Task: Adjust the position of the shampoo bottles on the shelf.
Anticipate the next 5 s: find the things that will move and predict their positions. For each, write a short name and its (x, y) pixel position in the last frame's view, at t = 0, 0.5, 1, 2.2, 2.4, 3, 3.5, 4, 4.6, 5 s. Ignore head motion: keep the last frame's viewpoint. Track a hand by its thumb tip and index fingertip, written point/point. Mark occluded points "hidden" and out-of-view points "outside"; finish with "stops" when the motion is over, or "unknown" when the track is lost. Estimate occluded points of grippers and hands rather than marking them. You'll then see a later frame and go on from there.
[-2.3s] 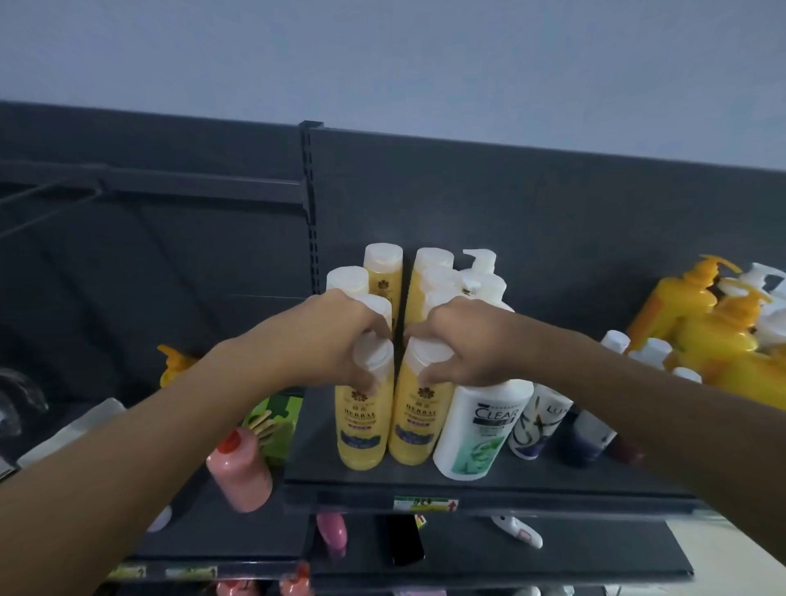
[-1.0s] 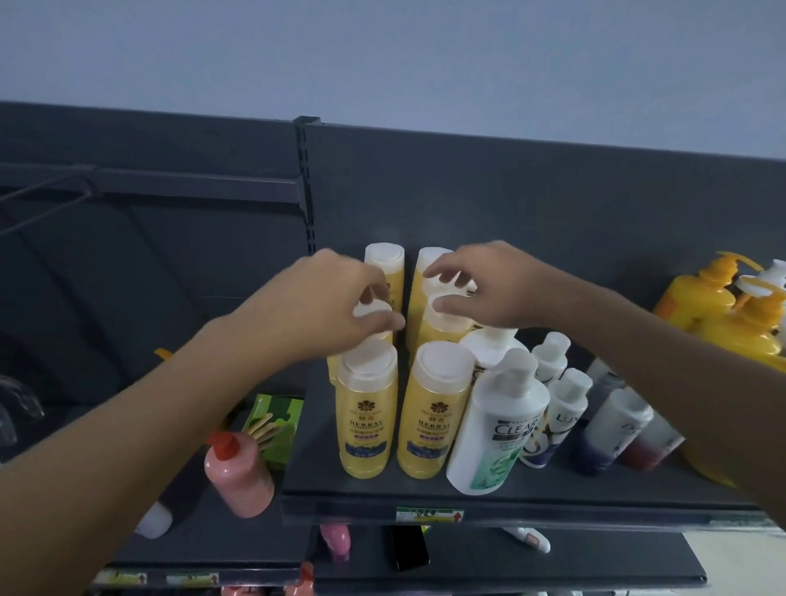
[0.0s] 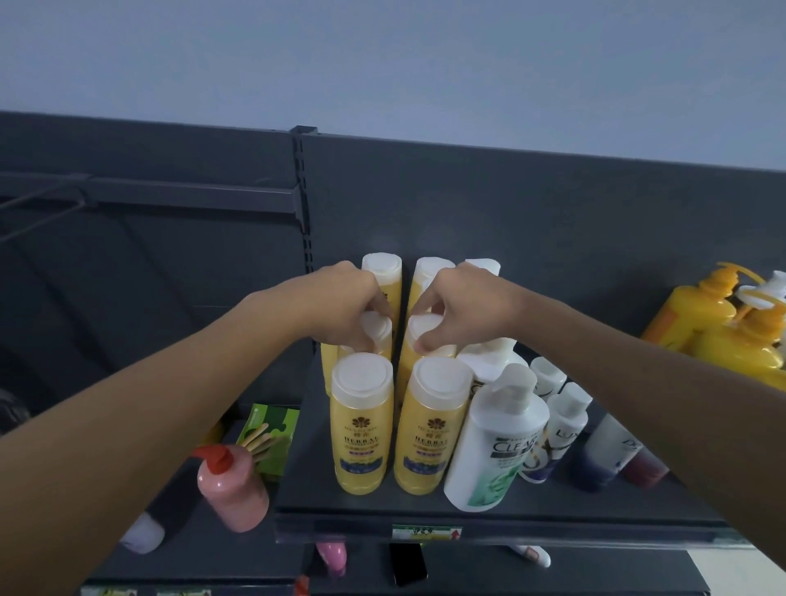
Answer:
yellow herbal shampoo bottle: (329, 359) (341, 302) (362, 294) (372, 298) stops
white Clear pump bottle: (488, 361) (488, 361) (488, 361) (488, 361) (488, 361) (488, 361) (506, 365) (527, 368) (531, 365) (520, 357)
left hand: (379, 347)/(395, 310) (346, 292)/(368, 267) (347, 301)/(388, 285) (396, 273)/(403, 253) (389, 271)/(398, 251) (386, 269)/(391, 246) (564, 354)/(540, 335) (536, 403)/(539, 363) (542, 392)/(544, 355) (561, 385)/(541, 343)
right hand: (413, 342)/(418, 322) (443, 300)/(423, 274) (430, 302)/(417, 274) (443, 275)/(408, 258) (440, 273)/(409, 255) (428, 273)/(400, 253) (519, 304)/(499, 303) (522, 343)/(533, 352) (517, 342)/(532, 343) (520, 274)/(515, 267)

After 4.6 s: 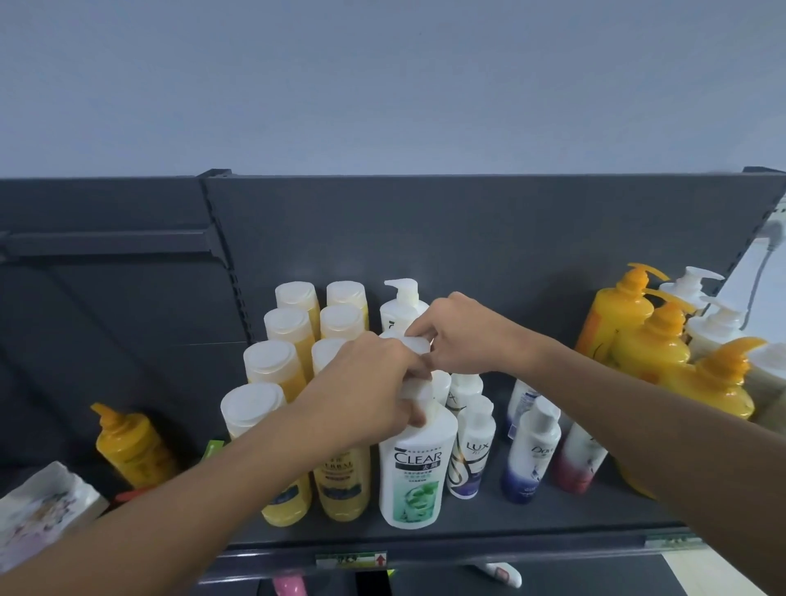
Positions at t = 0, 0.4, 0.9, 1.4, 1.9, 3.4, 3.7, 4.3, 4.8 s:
white Clear pump bottle: (416, 465) (418, 463) (418, 484) stops
white Clear pump bottle: (414, 343) (414, 343) (407, 343) (412, 341) (427, 330) stops
white Clear pump bottle: (403, 308) (403, 308) (421, 316) (423, 313) (424, 307) stops
small white Lux bottle: (464, 391) (464, 391) (464, 391) (464, 391) (464, 391) (464, 391) (473, 390) (496, 390) (514, 393)
small white and blue Dove bottle: (521, 403) (521, 403) (521, 403) (521, 403) (521, 403) (521, 403) (532, 382) (525, 382) (530, 393)
left hand: (427, 407)/(433, 371) (436, 399)/(428, 359) (418, 319)/(412, 303) (421, 317)/(416, 307) (459, 304)/(442, 290) (505, 365)/(494, 339) (475, 378)/(477, 359) (485, 372)/(491, 359) (582, 358)/(571, 331)
right hand: (417, 360)/(433, 359) (413, 293)/(414, 286) (416, 291)/(402, 287) (415, 292)/(401, 286) (508, 345)/(504, 335) (544, 356)/(528, 335) (532, 376)/(521, 360) (525, 381)/(512, 362) (615, 404)/(595, 380)

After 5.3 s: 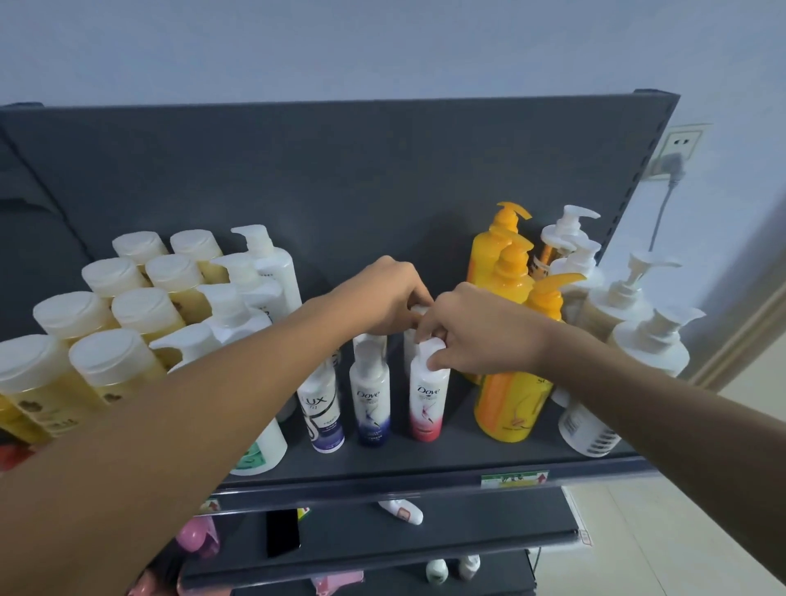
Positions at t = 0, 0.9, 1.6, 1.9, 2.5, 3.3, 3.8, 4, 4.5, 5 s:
large yellow pump bottle: (516, 391) (525, 370) (520, 373) (513, 376) (506, 376) stops
large yellow pump bottle: (506, 280) (500, 307) (487, 311) (479, 314) (489, 301) stops
large yellow pump bottle: (495, 248) (495, 248) (495, 248) (495, 248) (495, 248) (485, 250) (476, 254) (477, 256) (486, 278) (486, 278)
left hand: (416, 314)/(427, 335) (531, 257)/(530, 212) (518, 282)/(506, 264) (511, 275)/(500, 265) (454, 229)/(492, 211) (511, 241)/(508, 220) (505, 238)/(498, 215) (501, 238)/(502, 211) (572, 217)/(584, 200) (576, 208)/(581, 189)
right hand: (426, 355)/(413, 339) (542, 303)/(524, 282) (523, 328)/(505, 304) (515, 332)/(498, 306) (508, 327)/(498, 301) (508, 291)/(495, 252) (526, 299)/(506, 251) (531, 298)/(513, 248) (628, 270)/(616, 242) (651, 226)/(639, 218)

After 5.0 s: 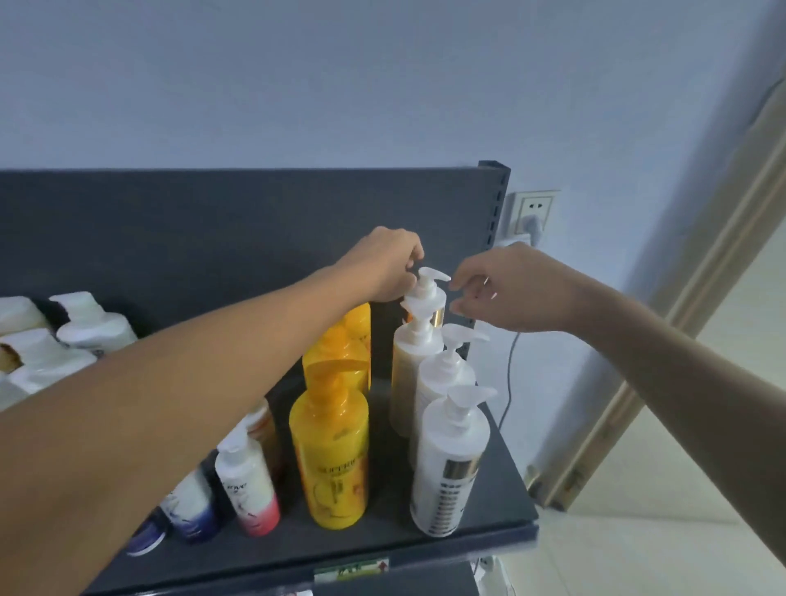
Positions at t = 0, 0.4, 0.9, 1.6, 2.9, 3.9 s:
cream pump bottle: (414, 362) (413, 355) (411, 357) (415, 349) (426, 362) (433, 384)
left hand: (411, 276)/(420, 255) (430, 295)/(431, 266) (429, 289)/(433, 281) (419, 298)/(428, 283) (434, 354)/(447, 323) (450, 356)/(434, 341)
right hand: (453, 302)/(451, 291) (421, 344)/(420, 319) (411, 327)/(421, 328) (406, 338)/(422, 318) (500, 366)/(490, 356) (458, 414)/(444, 382)

